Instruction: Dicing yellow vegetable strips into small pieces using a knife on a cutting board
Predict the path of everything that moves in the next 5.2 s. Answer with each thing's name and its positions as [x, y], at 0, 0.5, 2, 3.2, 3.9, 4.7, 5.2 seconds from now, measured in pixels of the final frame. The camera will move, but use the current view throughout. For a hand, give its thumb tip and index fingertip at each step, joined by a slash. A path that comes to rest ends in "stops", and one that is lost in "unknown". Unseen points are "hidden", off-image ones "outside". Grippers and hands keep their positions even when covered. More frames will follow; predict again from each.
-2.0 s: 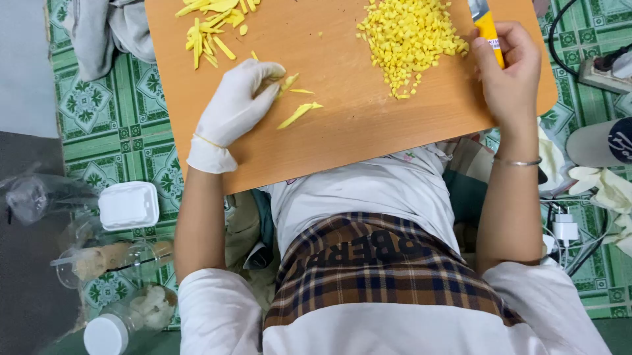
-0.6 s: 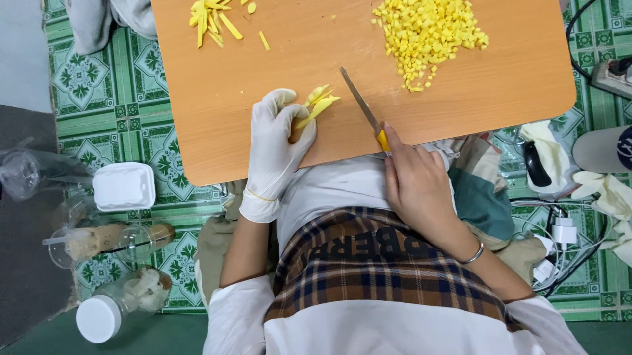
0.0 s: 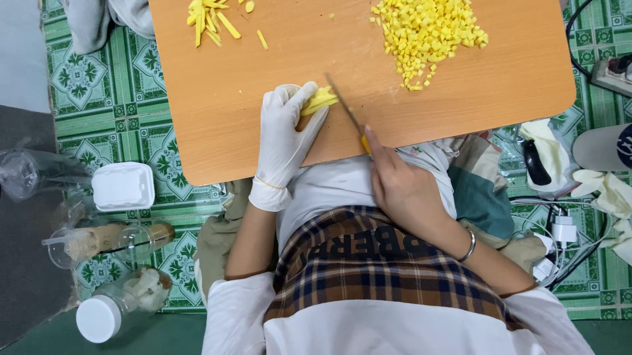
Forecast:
yellow-handled knife: [358, 127] [359, 123] [345, 124] [338, 121] [334, 119] [346, 109] [344, 109]
right hand: [378, 165]/[366, 126] [377, 162]/[367, 123] [370, 165]/[349, 128] [358, 164]/[342, 125] [355, 162]/[334, 120] [360, 148]/[352, 111] [353, 152]/[346, 112]

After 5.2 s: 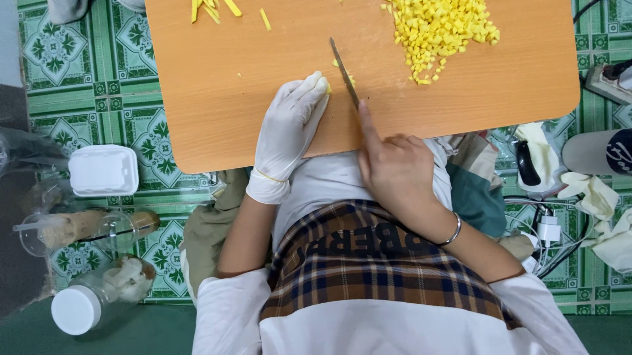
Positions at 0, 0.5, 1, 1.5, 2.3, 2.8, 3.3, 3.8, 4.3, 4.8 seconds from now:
yellow-handled knife: [355, 99] [363, 106] [361, 105] [393, 100] [392, 101] [400, 100] [396, 102] [353, 113] [351, 115] [344, 115]
right hand: [362, 144]/[358, 102] [378, 138]/[368, 96] [375, 145]/[367, 105] [420, 133]/[407, 106] [418, 130]/[407, 105] [429, 134]/[417, 101] [417, 133]/[409, 108] [376, 158]/[368, 122] [376, 159]/[364, 124] [368, 159]/[348, 124]

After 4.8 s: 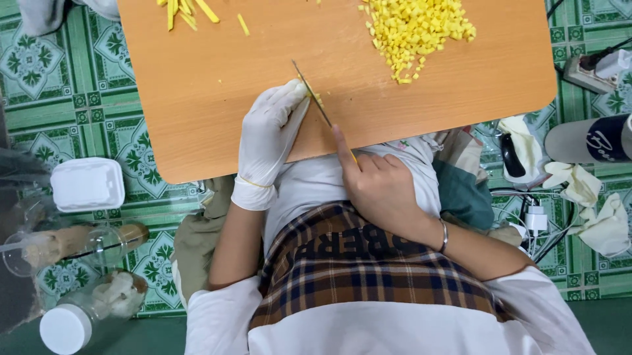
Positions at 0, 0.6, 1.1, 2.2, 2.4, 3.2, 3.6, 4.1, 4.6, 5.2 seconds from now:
yellow-handled knife: [326, 118] [346, 101] [324, 111] [329, 106] [320, 109] [321, 113] [322, 118] [321, 117] [374, 77] [366, 98]
right hand: [352, 162]/[330, 128] [360, 143]/[354, 106] [347, 151]/[334, 120] [351, 154]/[339, 116] [345, 154]/[332, 118] [343, 153]/[328, 120] [347, 157]/[330, 124] [347, 157]/[326, 123] [395, 124]/[392, 90] [388, 134]/[380, 102]

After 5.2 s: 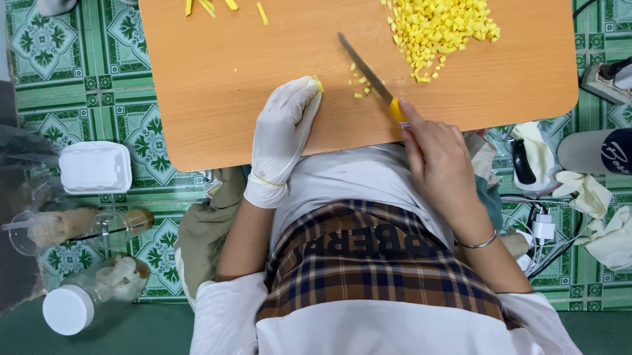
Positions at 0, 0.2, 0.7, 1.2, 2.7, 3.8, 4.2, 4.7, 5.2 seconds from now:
yellow-handled knife: [385, 94] [382, 96] [398, 81] [339, 107] [374, 90] [366, 104] [363, 106] [368, 105] [385, 100]
right hand: [405, 132]/[400, 98] [401, 131]/[396, 104] [413, 129]/[419, 95] [364, 151]/[354, 115] [391, 141]/[390, 101] [387, 144]/[381, 111] [387, 144]/[376, 113] [399, 142]/[384, 111] [405, 141]/[401, 107]

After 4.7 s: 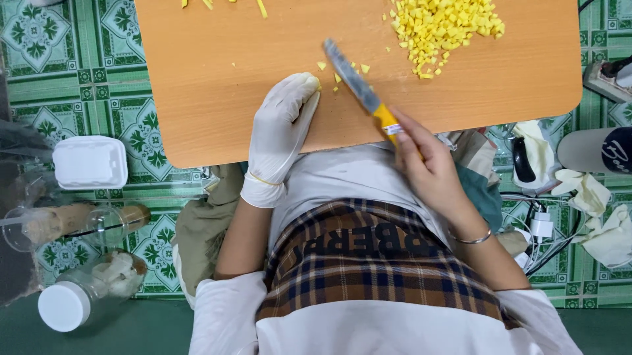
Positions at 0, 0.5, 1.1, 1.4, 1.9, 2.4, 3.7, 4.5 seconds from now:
yellow-handled knife: [371, 101] [388, 96] [393, 94] [404, 88] [393, 98] [394, 95] [361, 99] [362, 104]
right hand: [402, 139]/[387, 108] [408, 139]/[405, 104] [415, 135]/[407, 105] [430, 132]/[426, 98] [418, 135]/[412, 104] [419, 136]/[410, 106] [383, 137]/[377, 106] [388, 139]/[373, 112]

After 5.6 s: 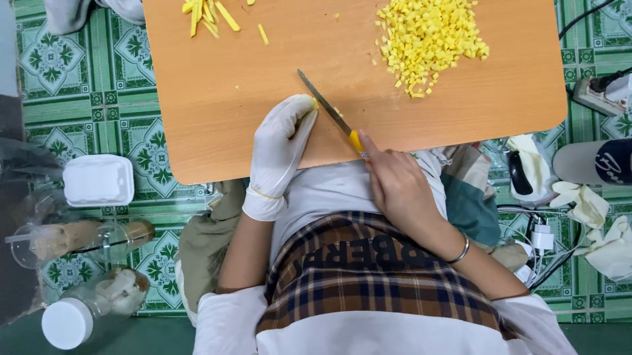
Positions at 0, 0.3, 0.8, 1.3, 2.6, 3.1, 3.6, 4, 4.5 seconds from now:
right hand: [369, 162]/[360, 133] [367, 164]/[358, 135] [360, 165]/[350, 136] [372, 158]/[364, 126] [363, 167]/[356, 134] [361, 166]/[354, 135] [366, 163]/[358, 133] [365, 167]/[353, 137] [359, 170]/[346, 142]

